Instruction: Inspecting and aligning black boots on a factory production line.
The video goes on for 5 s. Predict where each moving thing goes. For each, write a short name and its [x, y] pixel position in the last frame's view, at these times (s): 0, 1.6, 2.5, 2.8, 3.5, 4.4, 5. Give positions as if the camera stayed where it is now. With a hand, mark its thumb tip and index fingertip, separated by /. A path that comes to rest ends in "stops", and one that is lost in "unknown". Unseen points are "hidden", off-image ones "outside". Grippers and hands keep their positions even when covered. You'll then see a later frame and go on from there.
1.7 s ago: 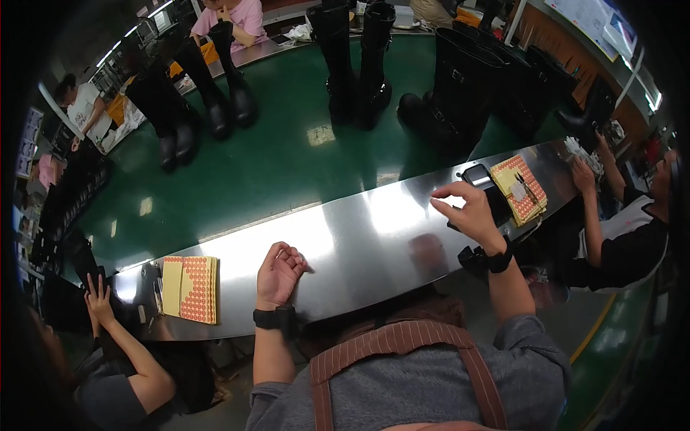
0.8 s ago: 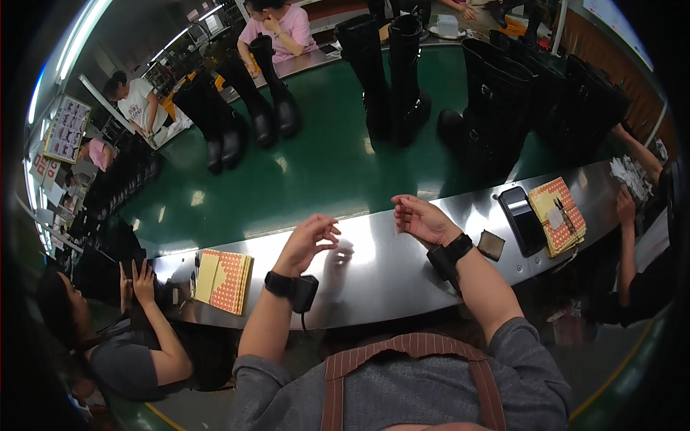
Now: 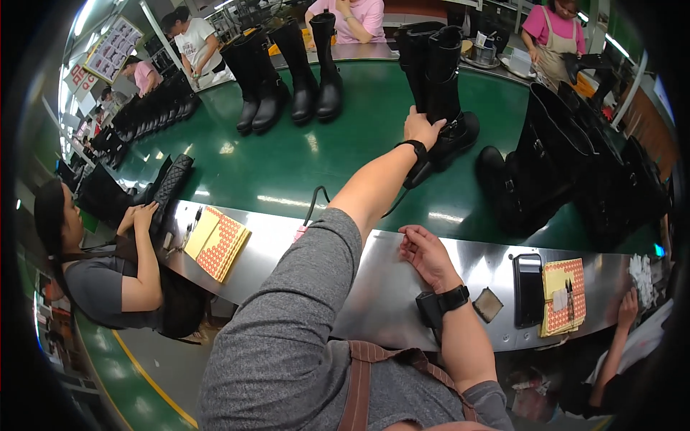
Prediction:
pair of black buckled boots: [434, 92] [214, 122] stops
black quilted tall boot: [536, 164] [533, 172] [330, 209] [307, 217] [313, 207] [299, 292] [287, 238]
black quilted tall boot: [577, 124] [587, 163] [453, 239] [460, 254] [518, 242] [494, 294] [494, 294]
left hand: [448, 126]/[428, 110] [270, 181]/[264, 173] [352, 276]/[353, 270] [347, 284]/[344, 270] [339, 299]/[340, 282] [233, 401]/[254, 393] [263, 240]/[142, 270]
right hand: [410, 229]/[401, 232] [573, 161]/[593, 148] [490, 306]/[507, 282] [474, 316]/[500, 282] [470, 299]/[490, 283] [365, 238]/[368, 234] [381, 271]/[382, 249]

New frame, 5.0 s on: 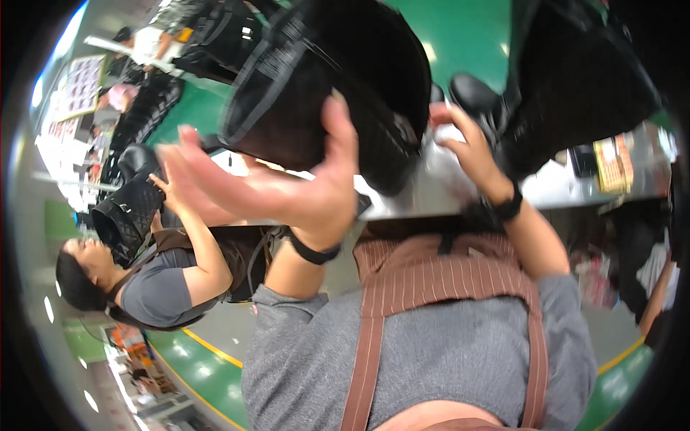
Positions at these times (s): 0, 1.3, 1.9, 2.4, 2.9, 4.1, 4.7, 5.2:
black quilted tall boot: [340, 97] [347, 90] [338, 94] [338, 94] [338, 94] [360, 97] [343, 140] [329, 94]
black quilted tall boot: [561, 97] [561, 97] [565, 101] [564, 81] [577, 84] [541, 89] [548, 115] [537, 82]
left hand: [315, 102]/[176, 161] [406, 170]/[385, 153] [490, 148]/[486, 143] [499, 134]/[496, 151] [514, 158]/[510, 170] [402, 122]/[421, 109] [434, 134]/[435, 126] [392, 145]/[374, 131]
right hand: [438, 134]/[432, 112] [442, 115]/[423, 144] [511, 164]/[528, 137] [509, 158]/[518, 141] [505, 169]/[514, 145] [517, 133]/[491, 119] [455, 122]/[461, 93] [508, 121]/[492, 110]

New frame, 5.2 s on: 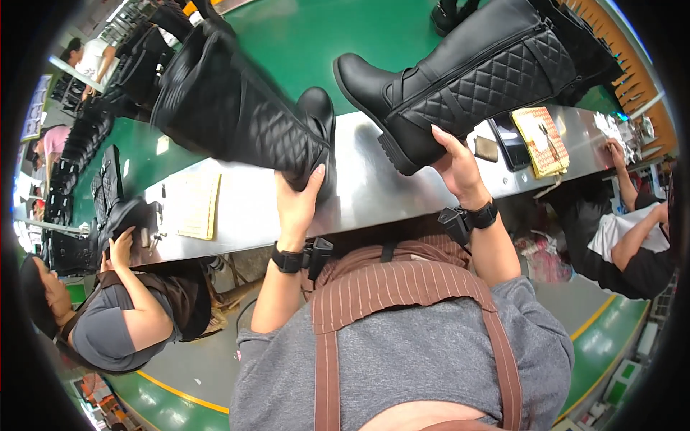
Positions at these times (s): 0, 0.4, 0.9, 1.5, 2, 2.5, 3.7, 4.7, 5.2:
black quilted tall boot: [253, 119] [261, 111] [261, 111] [261, 111] [258, 111] [264, 103] [470, 145] [311, 44] [315, 46]
black quilted tall boot: [464, 88] [487, 106] [502, 110] [504, 114] [455, 89] [463, 79] [452, 65] [381, 41] [386, 41]
left hand: [319, 165]/[300, 153] [382, 195]/[369, 165] [432, 180]/[434, 133] [441, 175]/[424, 147] [327, 179]/[264, 173] [327, 124]/[328, 104] [319, 100]/[313, 73] [295, 104]/[313, 94] [302, 106]/[314, 97]
right hand: [435, 129]/[418, 120] [468, 152]/[450, 143] [466, 167]/[458, 143] [470, 165]/[460, 151] [410, 166]/[419, 144] [441, 112]/[418, 106] [455, 103]/[420, 94] [418, 90]/[401, 89] [420, 89]/[403, 90]

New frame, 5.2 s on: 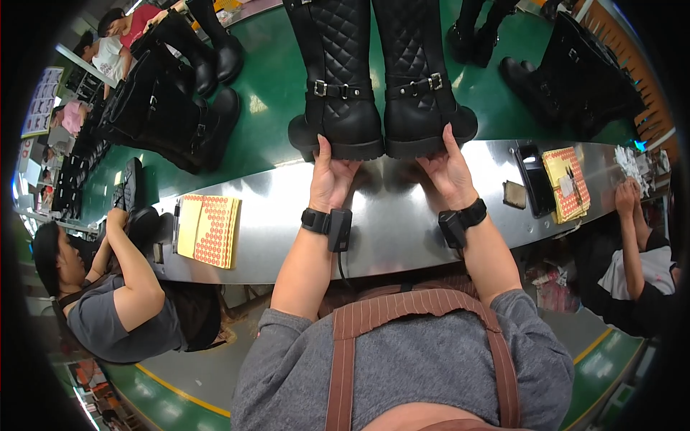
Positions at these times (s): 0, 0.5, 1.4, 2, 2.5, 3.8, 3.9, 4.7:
black quilted tall boot: [336, 70] [332, 56] [335, 68] [339, 74] [339, 61] [358, 87] [359, 86] [312, 69]
black quilted tall boot: [415, 70] [417, 55] [421, 69] [420, 73] [421, 63] [416, 105] [415, 105] [394, 114]
left hand: [319, 138]/[333, 125] [319, 143]/[336, 128] [320, 140]/[327, 123] [320, 138]/[337, 124] [322, 140]/[337, 126] [343, 141]/[380, 140] [342, 140]/[380, 138] [377, 167]/[374, 144]
right hand: [448, 126]/[429, 123] [451, 129]/[431, 127] [451, 126]/[433, 122] [453, 125]/[432, 123] [454, 126]/[431, 122] [436, 177]/[441, 145] [440, 183]/[444, 151] [570, 170]/[572, 163]

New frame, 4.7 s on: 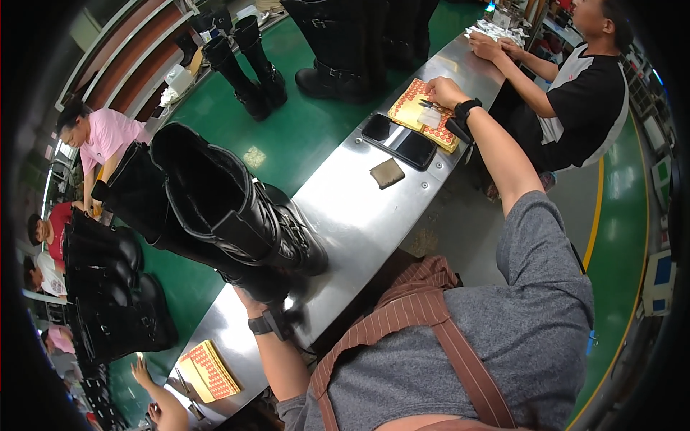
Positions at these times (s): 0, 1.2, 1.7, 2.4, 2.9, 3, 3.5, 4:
black quilted tall boot: [167, 232] [216, 207] [207, 214] [254, 222] [166, 206] [123, 233] [144, 156] [148, 165]
black quilted tall boot: [243, 210] [267, 183] [263, 183] [278, 158] [194, 173] [172, 162] [164, 134] [156, 153]
left hand: [261, 258]/[250, 242] [231, 256]/[250, 234] [227, 261]/[250, 237] [241, 254]/[263, 232] [225, 256]/[243, 234] [229, 254]/[244, 236] [249, 253]/[260, 242] [251, 252]/[261, 241]
right hand: [430, 99]/[428, 92] [256, 199]/[247, 174] [300, 277]/[223, 131] [310, 294]/[243, 238] [118, 141]/[123, 124] [104, 127]/[103, 115] [152, 131]/[141, 104] [161, 100]/[158, 87]

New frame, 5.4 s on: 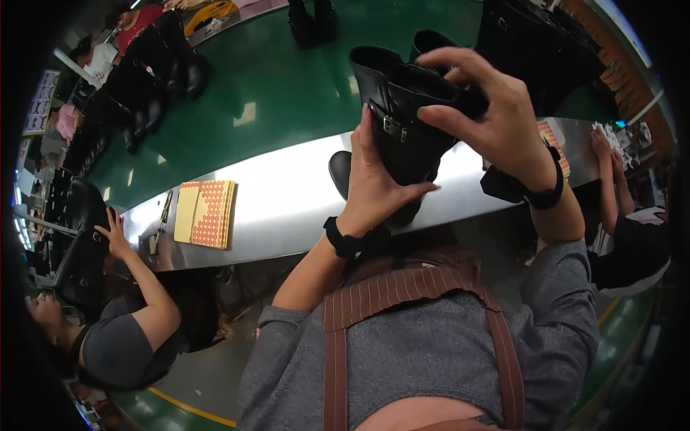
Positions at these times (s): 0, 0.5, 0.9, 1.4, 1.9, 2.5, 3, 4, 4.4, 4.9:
black quilted tall boot: [397, 135] [416, 146] [308, 153] [332, 167] [329, 170] [366, 209] [382, 139] [332, 64] [326, 48] [331, 48]
black quilted tall boot: [444, 75] [457, 100] [445, 126] [456, 142] [465, 147] [453, 205] [441, 133] [388, 60] [386, 42] [384, 46]
left hand: [432, 184]/[362, 106] [406, 215]/[366, 156] [351, 196]/[334, 176] [334, 184]/[358, 169] [348, 189]/[366, 172] [323, 138]/[361, 133] [328, 113]/[363, 111] [311, 114]/[328, 108] [314, 117]/[326, 107] [321, 115]/[347, 102]
right hand: [428, 116]/[431, 64] [419, 183]/[429, 135] [413, 189]/[420, 164] [449, 157]/[425, 152] [434, 178]/[416, 171] [428, 121]/[404, 117] [412, 103]/[388, 107] [421, 99]/[408, 99] [421, 102]/[408, 99] [408, 111]/[394, 106]

